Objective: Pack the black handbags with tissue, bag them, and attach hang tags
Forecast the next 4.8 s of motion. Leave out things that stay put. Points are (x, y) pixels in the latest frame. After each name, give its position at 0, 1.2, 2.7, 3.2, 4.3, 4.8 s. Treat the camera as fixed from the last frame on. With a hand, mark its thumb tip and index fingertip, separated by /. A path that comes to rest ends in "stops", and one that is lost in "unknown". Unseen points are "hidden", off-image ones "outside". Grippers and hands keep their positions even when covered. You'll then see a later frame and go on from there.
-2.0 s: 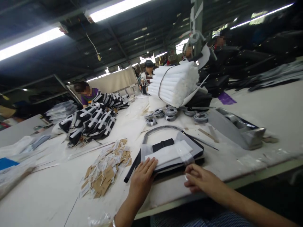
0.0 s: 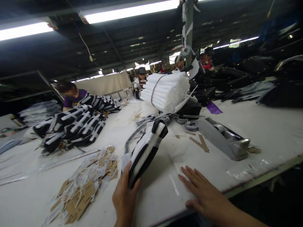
black handbag with white padding: (144, 150) (172, 151) (171, 167) (176, 164) stops
translucent white tissue strip: hidden hidden (145, 147) (152, 157) (185, 215) (182, 196)
left hand: (134, 176)/(128, 162) (160, 177)/(161, 164) (175, 183)/(178, 177) (175, 183)/(177, 177) (170, 192)/(171, 180) (171, 191)/(175, 179)
right hand: (186, 197)/(179, 175) (169, 207)/(161, 204) (143, 145)/(144, 146) (151, 160)/(148, 162) (185, 205)/(174, 204) (160, 160)/(157, 160)

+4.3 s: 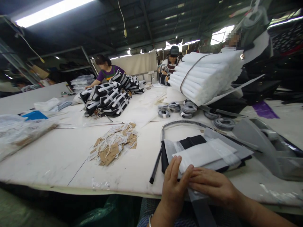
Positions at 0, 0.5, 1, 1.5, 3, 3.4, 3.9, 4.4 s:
translucent white tissue strip: (199, 201) (197, 185) (197, 184) (197, 186) (200, 193) (190, 191) (198, 199) (206, 218)
left hand: (186, 176)/(190, 167) (188, 176)/(194, 168) (188, 177)/(193, 168) (186, 179)/(194, 168) (186, 175)/(193, 171) stops
right hand: (200, 193)/(189, 188) (179, 146)/(175, 146) (198, 160)/(189, 151) (208, 211)/(195, 203) (201, 175)/(194, 172) (213, 213)/(196, 208) (220, 204)/(203, 195) (215, 225)/(198, 215)

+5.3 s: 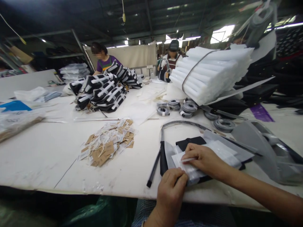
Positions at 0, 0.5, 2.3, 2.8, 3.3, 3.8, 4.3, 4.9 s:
black handbag with white padding: (201, 159) (200, 159) (199, 159) (198, 157) (199, 157) (195, 163) (194, 158) (194, 157)
right hand: (186, 158)/(183, 162) (177, 154)/(176, 147) outside outside (222, 181)/(225, 183) (186, 161)/(191, 161) (182, 160)/(181, 155) (177, 157)/(176, 147)

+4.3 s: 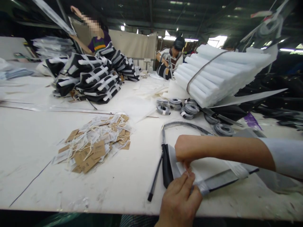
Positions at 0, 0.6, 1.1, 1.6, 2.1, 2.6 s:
black handbag with white padding: (208, 170) (208, 169) (212, 170) (209, 171) (213, 172) (198, 164)
translucent white tissue strip: (197, 180) (196, 179) (199, 181) (197, 181) (198, 182) (184, 175)
left hand: (199, 193)/(198, 189) (197, 191)/(197, 189) (199, 192)/(200, 191) (197, 191)/(200, 190) (194, 196)/(199, 184) (168, 121)/(165, 122)
right hand: (187, 168)/(187, 162) (182, 164)/(179, 152) (177, 152)/(171, 144) (174, 154)/(173, 152) (214, 147)/(206, 140) (237, 150)/(231, 138)

